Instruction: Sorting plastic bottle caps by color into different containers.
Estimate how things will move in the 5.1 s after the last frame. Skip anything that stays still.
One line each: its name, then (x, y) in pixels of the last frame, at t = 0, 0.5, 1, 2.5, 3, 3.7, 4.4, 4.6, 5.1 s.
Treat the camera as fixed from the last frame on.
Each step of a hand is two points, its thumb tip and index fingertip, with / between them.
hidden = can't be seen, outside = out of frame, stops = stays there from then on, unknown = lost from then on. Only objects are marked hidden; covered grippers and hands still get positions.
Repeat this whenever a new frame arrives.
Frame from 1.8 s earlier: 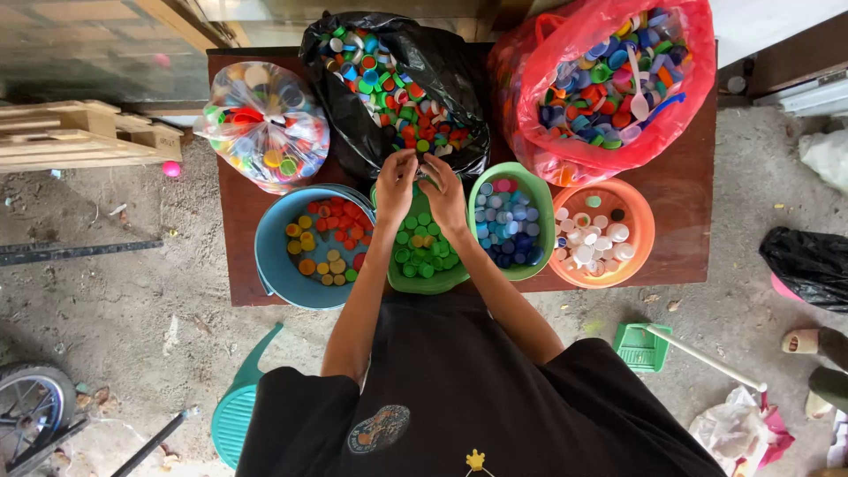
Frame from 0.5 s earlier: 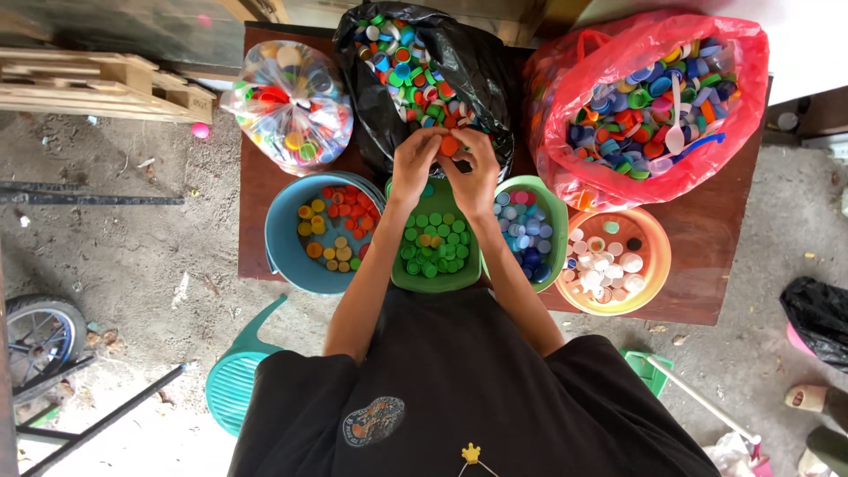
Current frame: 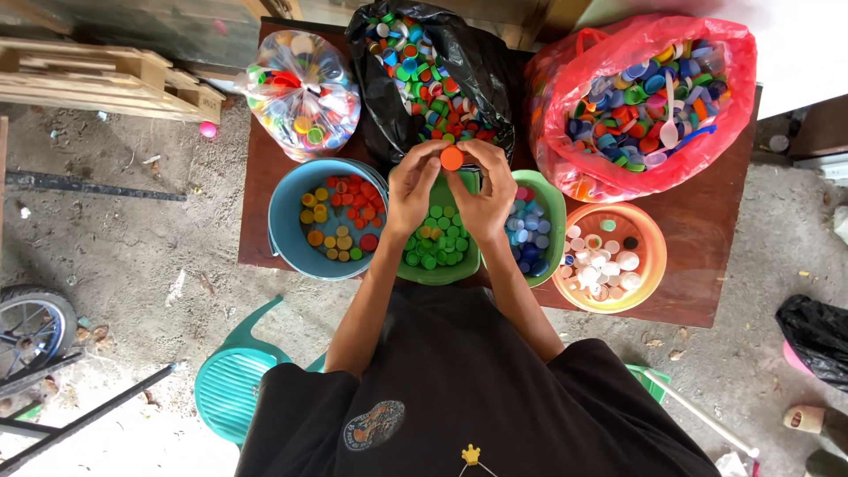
orange bottle cap: (452, 159) (446, 169) (465, 168) (475, 178) (461, 177) (398, 206) (338, 220) (337, 217) (329, 223)
left hand: (436, 161)/(444, 144) (449, 184)/(438, 153) (448, 170)/(454, 154) (451, 174)/(471, 164) (447, 188)/(451, 167) (398, 215)/(391, 197) (335, 228)/(324, 210) (330, 229)/(320, 212) (303, 256)/(298, 243)
right hand: (447, 170)/(467, 141) (445, 181)/(458, 157) (455, 181)/(489, 150) (467, 192)/(481, 169) (463, 190)/(478, 156) (402, 218)/(393, 187) (345, 223)/(333, 210) (345, 216)/(335, 204) (333, 220)/(323, 214)

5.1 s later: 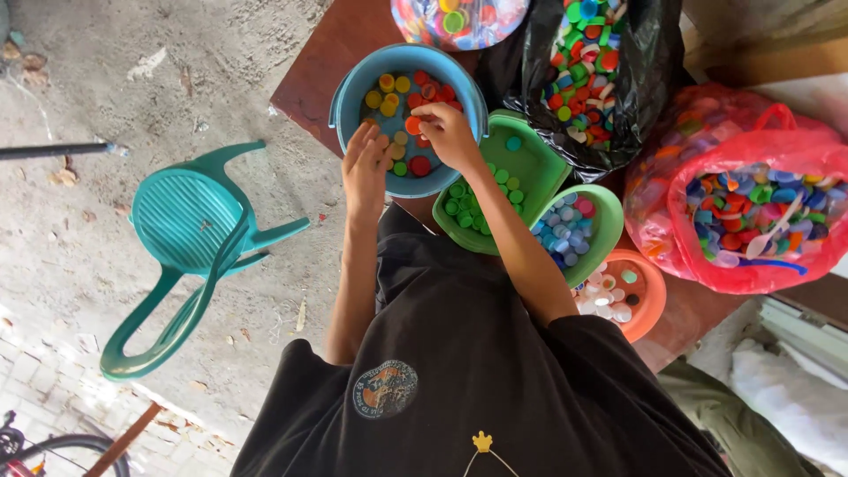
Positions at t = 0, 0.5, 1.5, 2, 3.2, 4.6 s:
left hand: (369, 142)/(366, 123) (362, 146)/(370, 139) (357, 140)/(371, 136) (405, 119)/(396, 101) (668, 227)/(677, 215) (679, 217)/(699, 200)
right hand: (419, 124)/(413, 111) (388, 126)/(380, 118) (400, 130)/(387, 115) (501, 149)/(489, 139) (671, 259)/(690, 245) (708, 235)/(723, 226)

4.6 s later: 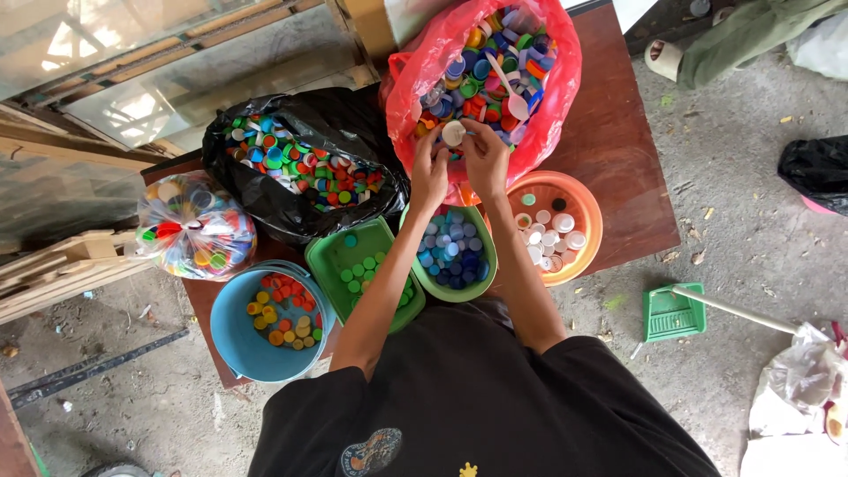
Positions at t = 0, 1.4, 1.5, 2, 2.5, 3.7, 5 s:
white bottle cap: (453, 133) (435, 188) (433, 189) (429, 205) (439, 211) (454, 213) (467, 241)
left hand: (445, 149)/(440, 126) (427, 185)/(431, 170) (422, 186)/(426, 171) (417, 202)/(415, 191) (442, 216)/(435, 198) (435, 219)/(446, 200) (461, 236)/(462, 228)
right hand: (465, 135)/(464, 120) (429, 204)/(437, 169) (424, 207)/(434, 171) (423, 224)/(430, 188) (437, 226)/(443, 195) (445, 225)/(466, 206) (464, 254)/(475, 232)

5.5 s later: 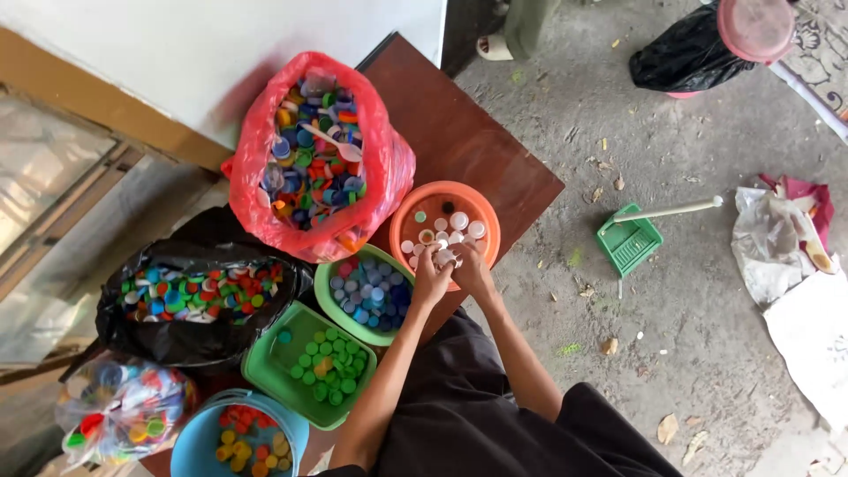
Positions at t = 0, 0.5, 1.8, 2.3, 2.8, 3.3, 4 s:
left hand: (452, 259)/(438, 239) (461, 250)/(448, 237) (340, 255)/(332, 240) (320, 211)/(313, 197) (349, 179)/(341, 164) (312, 157)/(299, 140) (308, 156)/(296, 137)
right hand: (450, 259)/(448, 244) (454, 256)/(455, 240) (344, 269)/(337, 250) (332, 226)/(323, 205) (354, 196)/(348, 175) (343, 193)/(338, 170) (335, 192)/(329, 165)

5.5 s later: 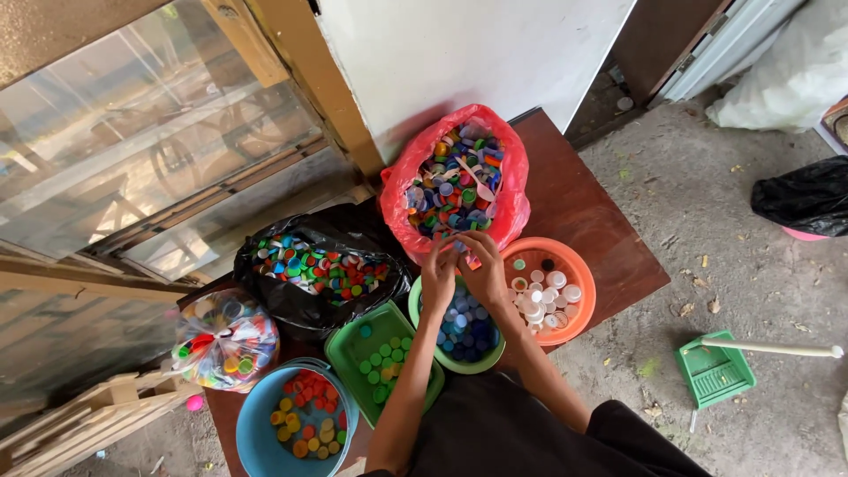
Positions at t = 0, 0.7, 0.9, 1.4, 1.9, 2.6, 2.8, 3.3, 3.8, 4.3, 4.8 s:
light blue bottle cap: (458, 245) (473, 255) (478, 261) (472, 274) (467, 261) (441, 316) (437, 311) (436, 311) hidden hidden hidden
left hand: (456, 250)/(456, 237) (459, 258)/(463, 248) (465, 255)/(471, 249) (464, 262)/(465, 259) (452, 270)/(461, 262) (432, 324)/(434, 311) (434, 320)/(428, 301) (443, 315)/(427, 292) (445, 332)/(437, 312) (438, 329)/(430, 309) (420, 331)/(411, 314)
right hand: (459, 255)/(459, 234) (472, 266)/(476, 244) (472, 270)/(478, 250) (471, 288)/(473, 264) (466, 270)/(470, 252) (444, 321)/(434, 306) (440, 318)/(430, 302) (442, 317)/(431, 301) (452, 322)/(450, 306) (451, 331)/(448, 316) (425, 328)/(418, 313)

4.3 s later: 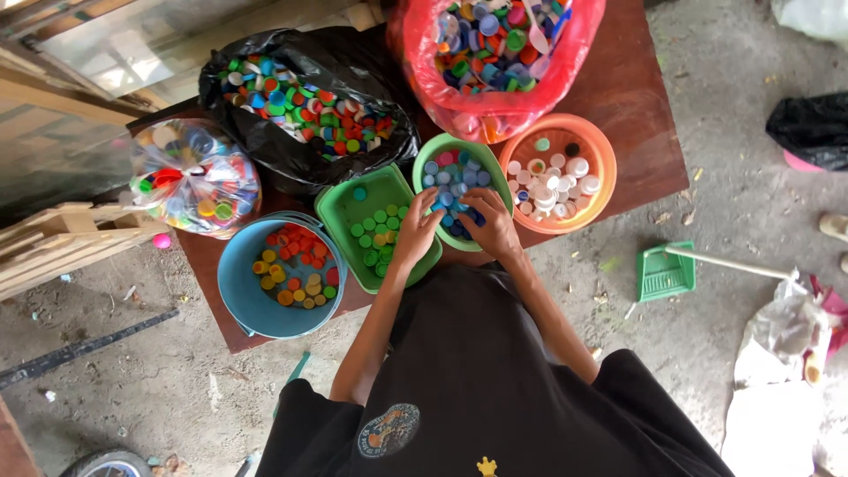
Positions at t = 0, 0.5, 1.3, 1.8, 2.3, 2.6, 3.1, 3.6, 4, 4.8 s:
off-white bottle cap: hidden hidden hidden hidden hidden hidden hidden (342, 119) (359, 130) (532, 173)
left hand: (442, 211)/(436, 188) (421, 210)/(413, 191) (424, 200)/(415, 183) (415, 179)/(400, 165) (374, 148)/(362, 136) (358, 116)/(352, 101) (359, 120)/(351, 108) (344, 129)/(336, 117) (362, 139)/(357, 121) (532, 203)/(533, 158)
right hand: (460, 215)/(461, 199) (432, 208)/(427, 190) (427, 186)/(420, 167) (419, 159)/(412, 140) (376, 133)/(368, 112) (361, 111)/(349, 89) (358, 111)/(346, 95) (340, 126)/(327, 99) (363, 138)/(349, 110) (515, 186)/(533, 177)

